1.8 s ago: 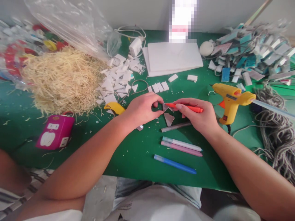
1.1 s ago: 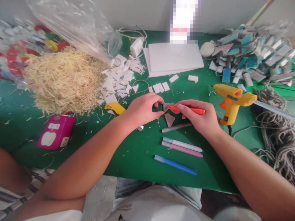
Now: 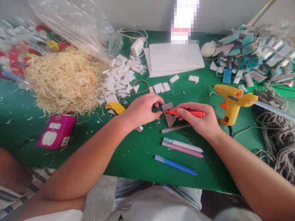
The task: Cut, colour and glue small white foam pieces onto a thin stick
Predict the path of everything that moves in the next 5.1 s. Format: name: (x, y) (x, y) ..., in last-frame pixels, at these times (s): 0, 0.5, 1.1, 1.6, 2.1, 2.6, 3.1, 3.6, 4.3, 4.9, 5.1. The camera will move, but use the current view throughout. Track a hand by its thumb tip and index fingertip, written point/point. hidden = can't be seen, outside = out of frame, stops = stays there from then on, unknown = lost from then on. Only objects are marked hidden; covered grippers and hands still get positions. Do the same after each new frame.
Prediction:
orange marker pen: (186, 113) (191, 111) (201, 113) (193, 118) (196, 125) (180, 109) (183, 146) stops
notched fishtail foam piece: (167, 107) (170, 106) (170, 106) (170, 106) (170, 106) (170, 106) (170, 106) (170, 106) (168, 106) (165, 101) (164, 101)
triangular foam piece: (170, 120) (170, 120) (170, 120) (170, 120) (170, 120) (170, 120) (170, 120) (170, 120) (169, 117) (170, 117) (174, 115)
left hand: (159, 112)/(162, 106) (158, 103)/(164, 96) (161, 89)/(158, 94) (176, 102)/(168, 106) (183, 110)/(170, 118) (162, 100)/(160, 103) (179, 142)/(171, 143) (167, 120)/(163, 113) (157, 112)/(162, 102) (155, 108)/(156, 100) (154, 108)/(156, 100)
right hand: (175, 111)/(173, 113) (179, 105)/(178, 108) (192, 109)/(190, 110) (184, 119)/(181, 116) (183, 128)/(177, 123) (204, 109)/(188, 112) (184, 118)/(187, 128) (180, 113)/(174, 97) (173, 120)/(166, 108) (171, 120)/(162, 111) (178, 119)/(167, 108)

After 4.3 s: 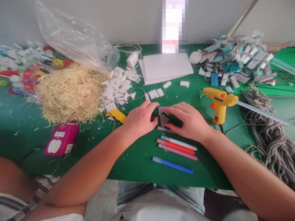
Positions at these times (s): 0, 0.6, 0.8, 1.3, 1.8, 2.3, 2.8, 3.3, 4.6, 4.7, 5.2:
notched fishtail foam piece: (162, 110) (159, 106) (158, 106) (157, 107) (158, 107) (158, 106) (157, 107) (157, 109) (148, 112) stops
triangular foam piece: (164, 120) (164, 120) (168, 117) (176, 113) (180, 116) (184, 112) (186, 104) (183, 110) (197, 100) (196, 101) (186, 108)
left hand: (152, 116)/(157, 106) (151, 112)/(152, 105) (150, 113)/(151, 105) (148, 113)/(151, 105) (148, 113)/(151, 105) (148, 112)/(150, 104) (146, 111)/(151, 103) (155, 111)/(158, 102) (148, 113)/(152, 101) (147, 113)/(152, 101) (143, 101)/(147, 90)
right hand: (167, 122)/(160, 111) (165, 123)/(156, 115) (171, 121)/(161, 111) (182, 119)/(170, 108) (183, 115)/(171, 109) (181, 112)/(181, 102) (187, 109)/(185, 91) (185, 115)/(175, 100) (206, 97)/(194, 91) (206, 97)/(190, 92) (186, 110)/(184, 96)

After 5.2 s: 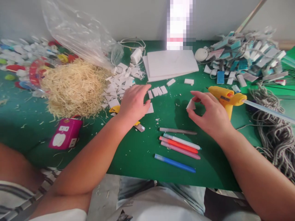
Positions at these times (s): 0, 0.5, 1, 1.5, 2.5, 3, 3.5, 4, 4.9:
small white foam rectangle: (150, 95) (152, 93) (163, 110) (164, 106) (166, 100) (166, 100) hidden hidden (160, 109)
small white foam rectangle: (155, 92) (155, 92) (155, 92) (155, 90) (149, 85) (167, 108) (169, 113) stops
left hand: (146, 98)/(151, 87) (152, 96)/(155, 88) (163, 109)/(167, 105) (156, 100)/(162, 93) (146, 79)/(152, 81) (169, 114)/(171, 103) (159, 101)/(170, 98) (162, 104)/(163, 107) (156, 112)/(158, 105)
right hand: (190, 108)/(188, 94) (191, 109)/(188, 95) (191, 110)/(188, 95) (190, 110)/(186, 96) (193, 111)/(186, 97) (194, 110)/(187, 98) (194, 110)/(186, 99) (191, 110)/(184, 100) (186, 114)/(180, 101)

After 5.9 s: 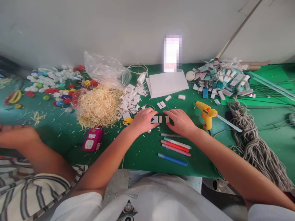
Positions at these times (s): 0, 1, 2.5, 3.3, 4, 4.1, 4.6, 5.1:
small white foam rectangle: (160, 106) (160, 105) (172, 121) stops
small white foam rectangle: (163, 104) (164, 104) (177, 121) stops
thin grey string: (151, 105) (151, 105) (151, 105) (148, 110) (144, 109) (148, 111) (155, 111) (163, 110)
left hand: (157, 121)/(157, 115) (163, 107)/(162, 104) (127, 114)/(128, 113) (138, 110)/(137, 111) (120, 102)/(121, 99) (120, 104)/(122, 102) (152, 117)/(153, 107) (122, 114)/(125, 110)
right hand: (168, 121)/(162, 113) (180, 118)/(176, 110) (177, 123)/(172, 116) (169, 124)/(164, 116) (164, 119)/(162, 121) (167, 119)/(167, 122) (150, 111)/(150, 114) (180, 115)/(181, 119)

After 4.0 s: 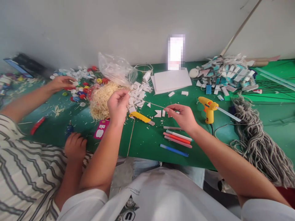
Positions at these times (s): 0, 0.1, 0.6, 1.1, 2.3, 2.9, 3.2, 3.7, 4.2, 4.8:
thin grey string: (148, 102) (152, 104) (158, 103) (165, 101) (171, 128) (164, 120) (162, 121) (163, 127) (167, 116) (171, 111)
left hand: (127, 94)/(128, 92) (127, 97)/(129, 96) (155, 108)/(157, 99) (129, 106)/(131, 103) (164, 130)/(164, 123) (158, 114)/(157, 119) (160, 121)/(158, 123) (160, 128)/(159, 131) (158, 115)/(156, 117) (159, 112)/(159, 114)
right hand: (165, 109)/(164, 112) (168, 109)/(169, 113) (154, 102)/(153, 105) (179, 101)/(180, 107) (174, 127)/(177, 128) (166, 124)/(169, 126) (165, 121)/(164, 125) (161, 123)/(166, 129) (173, 117)/(174, 119) (183, 113)/(179, 110)

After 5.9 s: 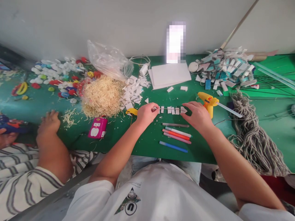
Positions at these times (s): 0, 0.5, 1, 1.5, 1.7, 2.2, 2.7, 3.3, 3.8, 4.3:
thin grey string: (170, 108) (167, 109) (164, 108) (165, 108) (166, 108) (166, 108) (166, 108) (168, 108) (170, 108) (163, 109)
right hand: (182, 113)/(181, 106) (176, 114)/(170, 104) (169, 113)/(163, 104) (172, 112)/(167, 104) (175, 112)/(171, 103) (174, 111)/(170, 106) (174, 111)/(169, 106) (175, 110)/(172, 105) (180, 111)/(177, 107) (165, 112)/(162, 112)

